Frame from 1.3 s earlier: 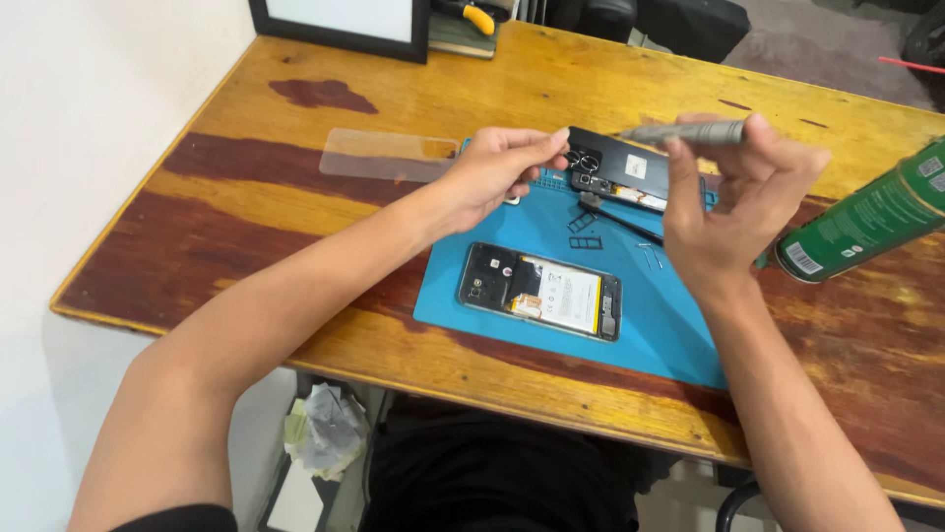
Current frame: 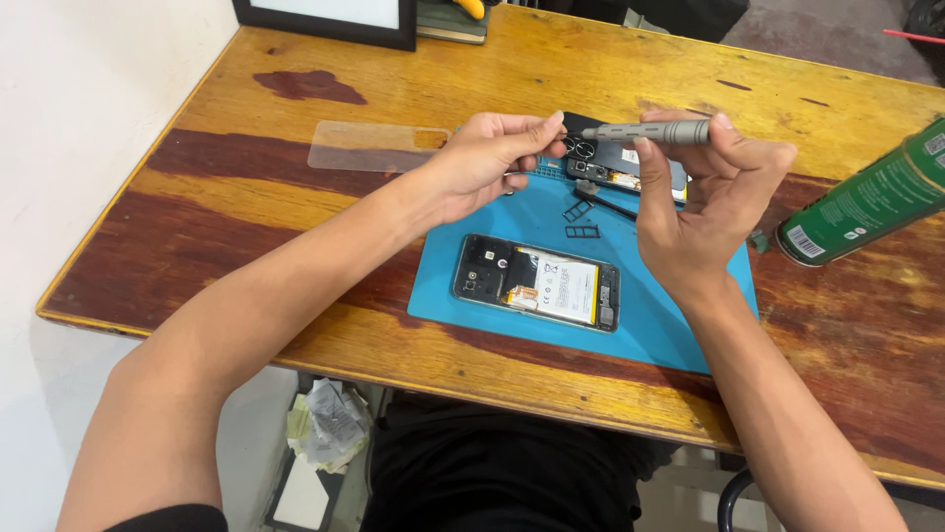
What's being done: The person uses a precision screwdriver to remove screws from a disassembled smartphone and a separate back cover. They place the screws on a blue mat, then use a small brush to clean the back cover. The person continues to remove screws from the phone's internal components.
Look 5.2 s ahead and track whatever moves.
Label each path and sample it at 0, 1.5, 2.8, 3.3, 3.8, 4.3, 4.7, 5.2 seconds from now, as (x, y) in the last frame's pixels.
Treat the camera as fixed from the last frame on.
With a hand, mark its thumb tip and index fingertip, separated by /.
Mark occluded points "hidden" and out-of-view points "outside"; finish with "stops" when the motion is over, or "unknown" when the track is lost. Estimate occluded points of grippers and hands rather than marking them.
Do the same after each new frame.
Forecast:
silver precision screwdriver: (647, 133) (648, 126) (573, 167) (573, 172) (575, 172) (573, 177) (537, 191) (496, 226)
left hand: (555, 121)/(567, 141) (550, 145)/(548, 150) (472, 234)/(480, 225) (475, 237)/(479, 226) (476, 234)/(480, 225) (480, 228)/(484, 218) (467, 252)/(472, 241) (441, 284)/(456, 272)
right hand: (646, 146)/(707, 136) (653, 126)/(724, 135) (577, 168)/(645, 149) (576, 176)/(649, 153) (577, 179)/(646, 159) (567, 189)/(636, 166) (529, 205)/(578, 181) (496, 237)/(524, 197)

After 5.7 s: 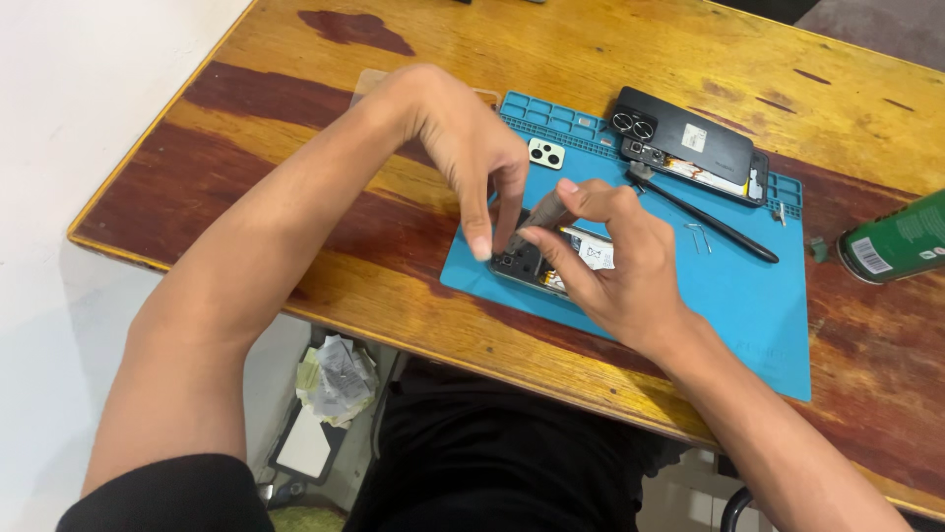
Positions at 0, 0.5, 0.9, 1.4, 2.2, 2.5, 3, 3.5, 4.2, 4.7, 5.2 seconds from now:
silver precision screwdriver: (540, 220) (538, 213) (565, 196) (605, 169) (594, 181) (612, 172) (663, 141) (762, 90) (708, 116) (702, 134) (697, 149)
left hand: (475, 260)/(491, 245) (507, 171)/(472, 175) (486, 200)/(499, 190) (415, 261)/(430, 233) (480, 248)/(470, 233) (497, 183)/(495, 173) (492, 165)/(481, 159) (538, 166)/(531, 152) (572, 178)/(577, 164) (593, 183)/(587, 168) (576, 188)/(583, 169)
right hand: (528, 233)/(571, 205) (531, 226)/(563, 191) (555, 209)/(609, 170) (593, 182)/(653, 148) (581, 192)/(642, 155) (603, 176)/(662, 148) (661, 144)/(733, 127) (760, 116)/(840, 77) (756, 123)/(749, 115) (730, 151)/(713, 165) (733, 156)/(703, 154)

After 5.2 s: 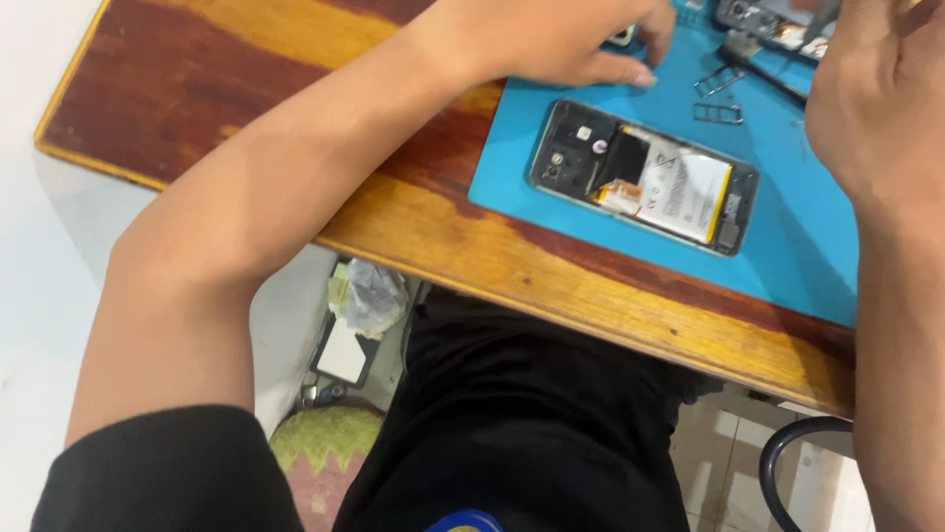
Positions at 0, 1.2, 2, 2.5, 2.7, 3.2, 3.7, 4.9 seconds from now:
silver precision screwdriver: (821, 18) (796, 62) (795, 50) (803, 56) (793, 56) (763, 47) outside outside
white square camera lens cover: (622, 34) (609, 32) (606, 60) (593, 58) stops
left hand: (640, 81)/(652, 54) (601, 28)/(617, 16) (597, 43)/(583, 31) (573, 41)/(577, 31) (581, 30)/(574, 24) outside outside (674, 15)/(672, 18)
right hand: (876, 27)/(830, 25) (755, 82)/(777, 71) (759, 62)/(777, 49) (762, 72)/(780, 59) (749, 67)/(768, 64) (723, 74)/(738, 15) outside (901, 4)/outside

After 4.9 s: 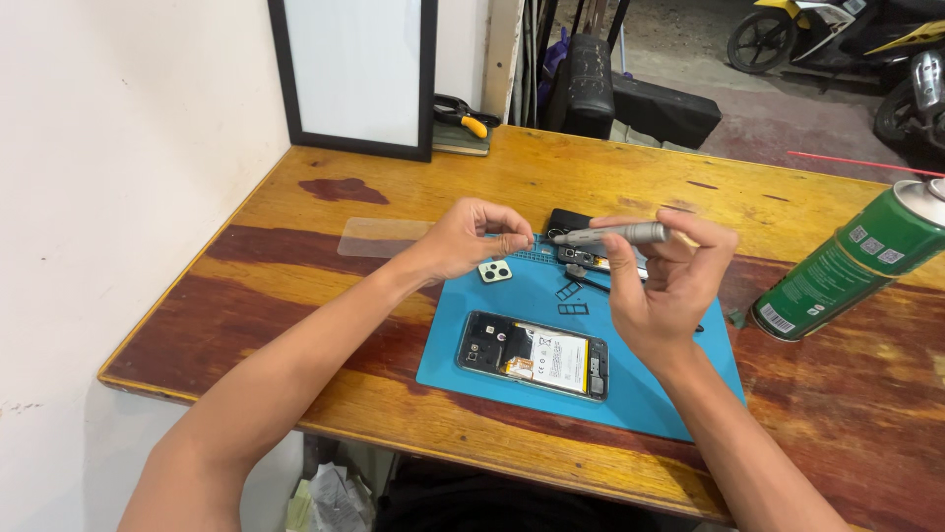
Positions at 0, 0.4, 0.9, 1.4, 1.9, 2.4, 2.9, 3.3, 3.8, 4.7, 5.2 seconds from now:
silver precision screwdriver: (605, 235) (601, 239) (596, 239) (596, 241) (526, 294) (498, 308) (491, 310) (477, 309) (471, 310) (508, 274) (611, 234)
left hand: (529, 244)/(532, 244) (527, 246)/(529, 246) (529, 248)/(529, 250) (524, 254)/(528, 251) (477, 316)/(473, 332) (447, 356)/(459, 346) (445, 360)/(452, 349) (471, 289)/(470, 299) (458, 242)/(440, 237) (480, 244)/(469, 233) (482, 274)/(474, 252)
right hand: (610, 239)/(662, 221) (600, 245)/(651, 230) (597, 246)/(641, 231) (598, 246)/(643, 230) (524, 299)/(551, 267) (499, 311)/(521, 280) (487, 316)/(504, 283) (481, 329)/(488, 280) (480, 345)/(475, 278) (504, 285)/(509, 247) (590, 280)/(592, 262)

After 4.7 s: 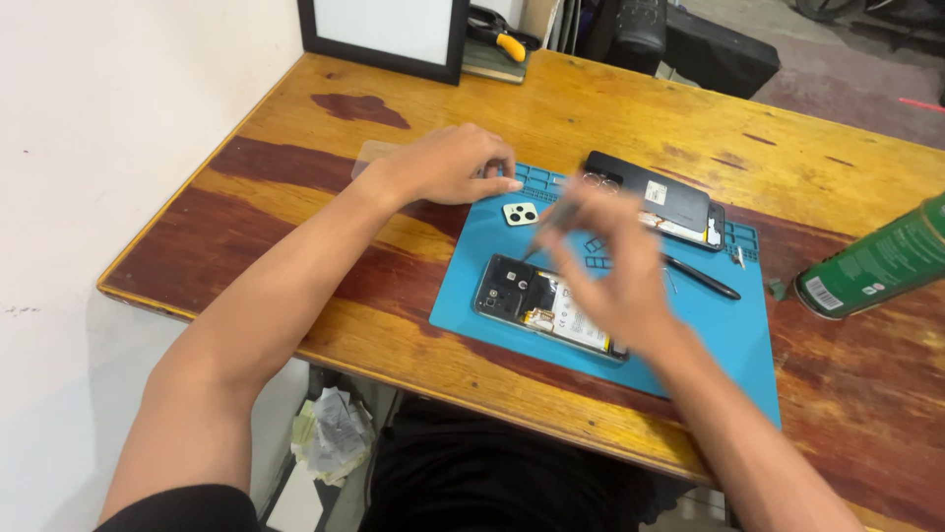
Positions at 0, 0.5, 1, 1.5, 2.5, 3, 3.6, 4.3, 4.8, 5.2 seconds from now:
silver precision screwdriver: (554, 225) (662, 195) (717, 171) (694, 203) (659, 166) (664, 165) (661, 165) (532, 290) (525, 293) (564, 240)
small black brush: (685, 270) (632, 229) (676, 204) (680, 226) (754, 264) stops
white square camera lens cover: (520, 214) (520, 207) (522, 193) (523, 201) hidden hidden (539, 212) stops
left hand: (518, 191)/(506, 177) (516, 223)/(509, 199) (520, 191)/(512, 188) (518, 212)/(511, 194) (601, 205)/(604, 213) (598, 203)/(602, 204) (589, 184)/(593, 187) (551, 182)/(540, 178) (558, 191)/(550, 186) (561, 191)/(552, 189)
right hand: (546, 236)/(561, 193) (631, 243)/(636, 223) (686, 215)/(687, 207) (671, 252)/(678, 242) (614, 218)/(619, 204) (610, 209)/(620, 194) (612, 202)/(619, 194) (532, 350)/(513, 339) (538, 326)/(525, 326) (551, 294)/(540, 280)

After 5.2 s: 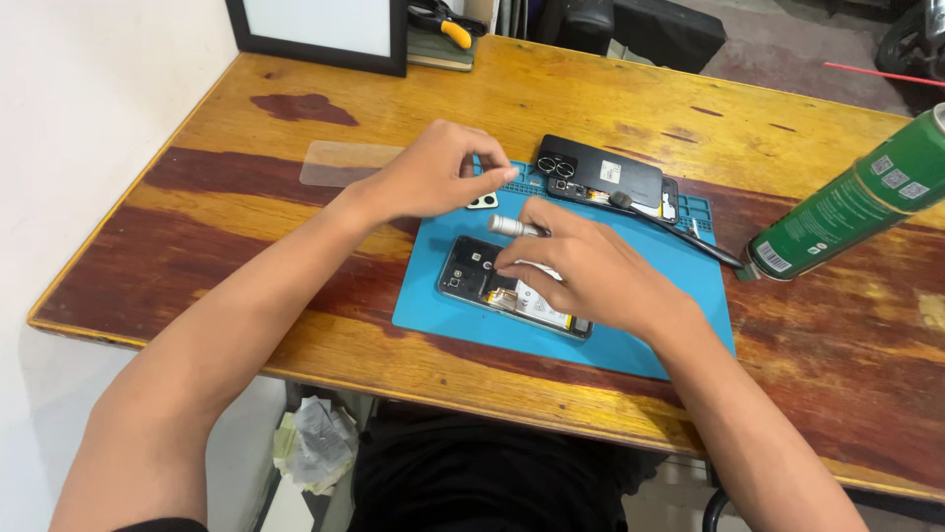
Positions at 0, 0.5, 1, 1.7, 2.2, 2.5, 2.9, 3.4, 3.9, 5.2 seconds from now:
silver precision screwdriver: (518, 228) (482, 288) (471, 288) (542, 212) (540, 219) (530, 219) (578, 162) (588, 156) (600, 145) (692, 107)
left hand: (513, 179)/(505, 178) (510, 220)/(474, 222) (512, 231)/(453, 227) (503, 234)/(497, 228) (494, 242)/(504, 235) (491, 233)/(497, 227) (535, 199)/(545, 200) (535, 184)/(539, 188) (527, 176)/(523, 182) (495, 180)/(484, 180)
right hand: (510, 283)/(498, 270) (497, 327)/(496, 322) (494, 324)/(503, 317) (544, 271)/(533, 255) (536, 268)/(529, 254) (531, 269)/(528, 255) (547, 209)/(550, 189) (552, 196)/(555, 177) (571, 181)/(574, 178) (664, 137)/(664, 123)

